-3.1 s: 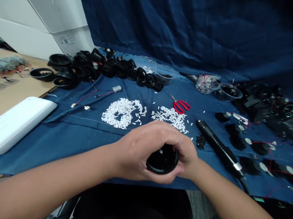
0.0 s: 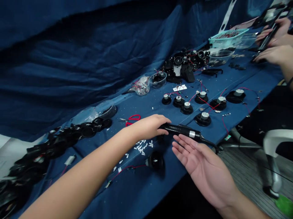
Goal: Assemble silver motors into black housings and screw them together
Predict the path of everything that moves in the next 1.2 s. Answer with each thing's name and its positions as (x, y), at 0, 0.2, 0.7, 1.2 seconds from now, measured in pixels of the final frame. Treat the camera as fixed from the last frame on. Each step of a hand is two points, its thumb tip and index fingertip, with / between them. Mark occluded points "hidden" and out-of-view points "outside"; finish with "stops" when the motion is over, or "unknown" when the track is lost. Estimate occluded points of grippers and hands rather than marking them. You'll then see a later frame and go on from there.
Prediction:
black electric screwdriver: (179, 130) (180, 130) (209, 129) (204, 125)
left hand: (168, 133)/(172, 125) (168, 130)/(171, 125) (181, 128)/(187, 120) (155, 131)/(158, 128)
right hand: (192, 138)/(181, 134) (195, 141)/(182, 136) (213, 122)/(206, 118) (211, 119)/(206, 119)

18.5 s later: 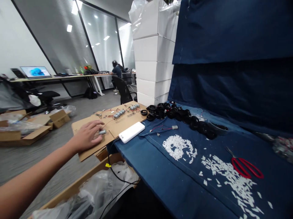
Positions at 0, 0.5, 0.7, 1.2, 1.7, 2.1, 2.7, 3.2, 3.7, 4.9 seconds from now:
silver motor with red and black wires: (102, 132) (42, 111) (48, 102) (218, 162) (237, 163) (256, 162) (243, 162) (240, 166) (238, 190) (218, 192)
left hand: (104, 134)/(104, 130) (69, 101)/(67, 102) (49, 103)/(62, 104) (206, 155)/(219, 157) (196, 134)/(204, 131) (188, 144)/(189, 143) (189, 141)/(190, 142) (208, 175)/(207, 178) (213, 183)/(214, 189) (206, 184)/(202, 185)

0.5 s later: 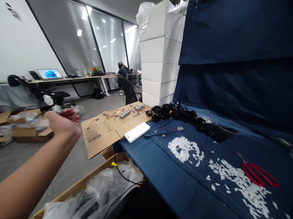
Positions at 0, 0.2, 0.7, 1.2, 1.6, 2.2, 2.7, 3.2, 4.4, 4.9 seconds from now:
silver motor with red and black wires: (57, 109) (62, 102) (228, 166) (249, 168) (271, 168) (255, 167) (252, 171) (250, 197) (227, 197) (226, 197)
left hand: (80, 100)/(78, 101) (64, 102)/(75, 104) (215, 158)/(230, 161) (203, 136)/(212, 133) (195, 146)/(195, 145) (195, 143)/(196, 144) (216, 179)/(215, 182) (222, 188)/(222, 194) (214, 188)/(210, 188) (216, 187)/(210, 187)

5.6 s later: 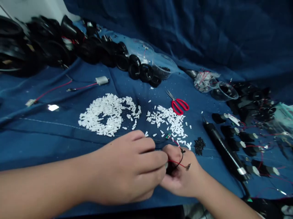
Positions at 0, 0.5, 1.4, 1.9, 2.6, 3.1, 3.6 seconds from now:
silver motor with red and black wires: (166, 165) hidden hidden (185, 143) (186, 126) (162, 159) (159, 167)
round black housing: (146, 72) (146, 72) (146, 72) (148, 75) (144, 101) (146, 159) (148, 160)
left hand: (160, 180)/(163, 173) (163, 185)/(158, 185) (150, 170)/(151, 173) (150, 84)/(156, 66) (151, 116)/(154, 96) (147, 181)/(151, 151) (152, 182)/(150, 154)
right hand: (158, 172)/(169, 169) (156, 167)/(160, 163) (157, 157)/(156, 162) (180, 140)/(176, 137) (196, 127)/(185, 118) (163, 167)/(159, 154) (159, 175)/(157, 164)

